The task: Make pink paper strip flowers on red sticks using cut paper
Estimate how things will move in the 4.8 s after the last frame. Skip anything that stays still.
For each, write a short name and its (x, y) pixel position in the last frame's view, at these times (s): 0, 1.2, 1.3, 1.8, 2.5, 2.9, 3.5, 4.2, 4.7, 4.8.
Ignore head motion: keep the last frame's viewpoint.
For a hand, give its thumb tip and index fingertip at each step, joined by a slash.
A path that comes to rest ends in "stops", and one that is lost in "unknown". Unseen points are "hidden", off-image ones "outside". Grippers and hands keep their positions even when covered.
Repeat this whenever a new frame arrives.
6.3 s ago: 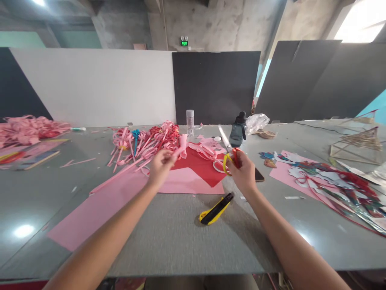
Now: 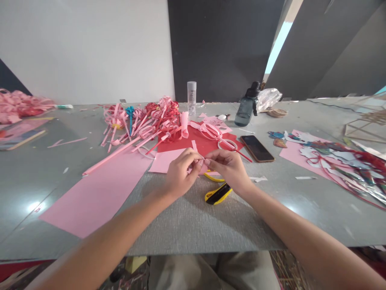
pink paper strip: (201, 162) (197, 161) (196, 160) (189, 156) (189, 166) (189, 167) (191, 165) (194, 166) (203, 171) (203, 171)
red stick with pink paper loops: (210, 131) (210, 131) (210, 131) (207, 132) (216, 120) (213, 150) (219, 146) (217, 152) (222, 161) (222, 161)
left hand: (202, 161)/(203, 165) (193, 150)/(191, 159) (190, 148)/(189, 157) (175, 142)/(176, 152) (181, 145)/(184, 153) (184, 147)/(183, 151) (187, 147)/(186, 152) (192, 151)/(194, 151) (201, 161)/(205, 159) (202, 160)/(206, 159)
right hand: (203, 162)/(205, 161) (241, 150)/(235, 148) (243, 148)/(236, 146) (249, 143)/(244, 144) (257, 140)/(253, 141) (253, 148)/(250, 152) (257, 145)/(253, 149) (260, 137)/(251, 131) (210, 158)/(205, 158) (209, 158)/(205, 159)

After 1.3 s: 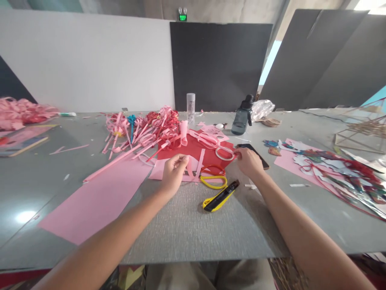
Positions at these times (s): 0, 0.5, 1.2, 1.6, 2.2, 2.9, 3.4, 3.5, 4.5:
pink paper strip: (195, 168) (188, 164) (188, 174) (188, 174) (190, 173) (193, 174) (202, 178) stops
red stick with pink paper loops: (208, 140) (204, 142) (213, 131) (210, 158) (216, 155) (215, 161) (219, 169) (219, 169) (222, 172)
left hand: (190, 157)/(188, 165) (175, 151)/(176, 160) (181, 154)/(184, 161) (184, 155)/(183, 159) (186, 155)/(185, 160) (191, 159)/(193, 159) (199, 169)/(203, 167) (200, 168)/(204, 167) (203, 169)/(204, 167)
right hand: (240, 157)/(233, 154) (244, 152)/(240, 153) (252, 149)/(248, 150) (248, 156)/(246, 161) (252, 153)/(249, 157) (255, 146)/(246, 141) (208, 166)/(203, 166) (207, 166)/(204, 167) (207, 166)/(207, 168)

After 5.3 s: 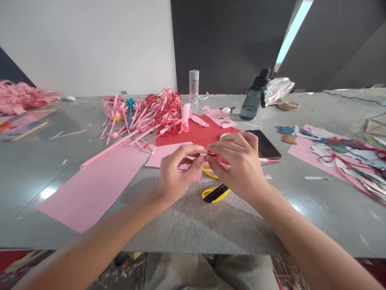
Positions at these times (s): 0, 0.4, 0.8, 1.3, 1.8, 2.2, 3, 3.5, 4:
red stick with pink paper loops: (223, 160) (223, 160) (223, 163) (224, 163) (231, 162) (230, 158) (225, 164) stops
right hand: (208, 154)/(207, 154) (206, 155)/(209, 157) (207, 154)/(209, 157) (208, 154)/(208, 157) (236, 139)/(226, 138) (223, 146)/(217, 147) (208, 156)/(208, 159) stops

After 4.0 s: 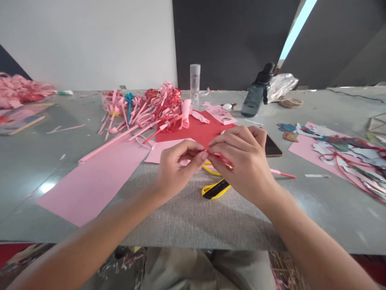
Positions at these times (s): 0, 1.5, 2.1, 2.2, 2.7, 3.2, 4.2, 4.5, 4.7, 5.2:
pink paper strip: (204, 155) (205, 152) (202, 153) (197, 151) (191, 147) (192, 153) (189, 156) (192, 158) (194, 158) (196, 157)
red stick with pink paper loops: (227, 162) (224, 158) (222, 157) (222, 155) (228, 159) (224, 160) (221, 155) (223, 157) stops
left hand: (207, 156)/(205, 152) (207, 155)/(204, 157) (204, 152)/(203, 150) (199, 147)/(197, 146) (192, 138)/(191, 136) (195, 142)/(197, 139) (196, 141)/(197, 145) (199, 142)/(199, 146) (199, 143)/(198, 144) (198, 143)/(197, 140)
right hand: (209, 152)/(210, 155) (214, 147)/(212, 151) (213, 148)/(210, 154) (215, 147)/(212, 152) (205, 152)/(199, 149) (203, 152)/(194, 151) (209, 151)/(207, 154) (210, 150)/(208, 153) stops

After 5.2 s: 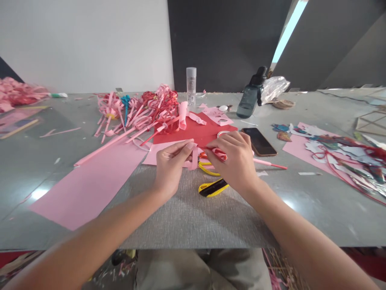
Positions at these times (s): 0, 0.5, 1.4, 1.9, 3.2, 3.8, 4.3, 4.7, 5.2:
pink paper strip: (194, 158) (197, 151) (200, 149) (202, 149) (202, 147) (201, 151) (201, 152) stops
left hand: (195, 144)/(194, 142) (196, 146)/(195, 142) (199, 147)/(201, 148) (201, 152)/(201, 148) (203, 152)/(199, 150) (205, 155)/(201, 149) (206, 153)/(199, 149) (204, 152)/(198, 148) (206, 156)/(203, 155)
right hand: (208, 148)/(208, 152) (209, 147)/(206, 151) (208, 151)/(206, 153) (212, 149)/(208, 148) (211, 150)/(207, 150) (208, 150)/(203, 152) (209, 151)/(202, 149) (206, 156)/(199, 152) (206, 152)/(206, 155)

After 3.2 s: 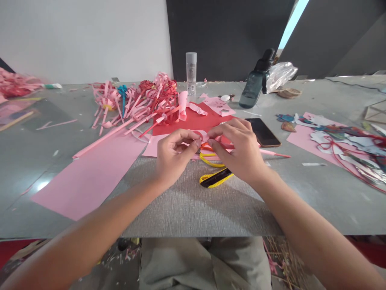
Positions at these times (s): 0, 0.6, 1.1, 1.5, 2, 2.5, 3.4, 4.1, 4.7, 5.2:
pink paper strip: (203, 137) (202, 141) (202, 142) (200, 143) (203, 145) (203, 151) (204, 164) (206, 167) (202, 171) (200, 170)
left hand: (204, 142)/(199, 140) (206, 144)/(201, 139) (206, 143)/(200, 138) (204, 141)/(199, 138) (207, 146)/(204, 145) (204, 144)/(201, 149) (204, 144)/(201, 146) (204, 145)/(199, 157) (201, 144)/(198, 157) (198, 142)/(191, 158)
right hand: (212, 139)/(208, 140) (209, 140)/(204, 141) (210, 140)/(203, 139) (207, 146)/(199, 142) (207, 142)/(206, 145) (210, 145)/(204, 137) (208, 145)/(205, 142) (206, 146)/(201, 145) (209, 146)/(205, 147) (234, 123)/(222, 126)

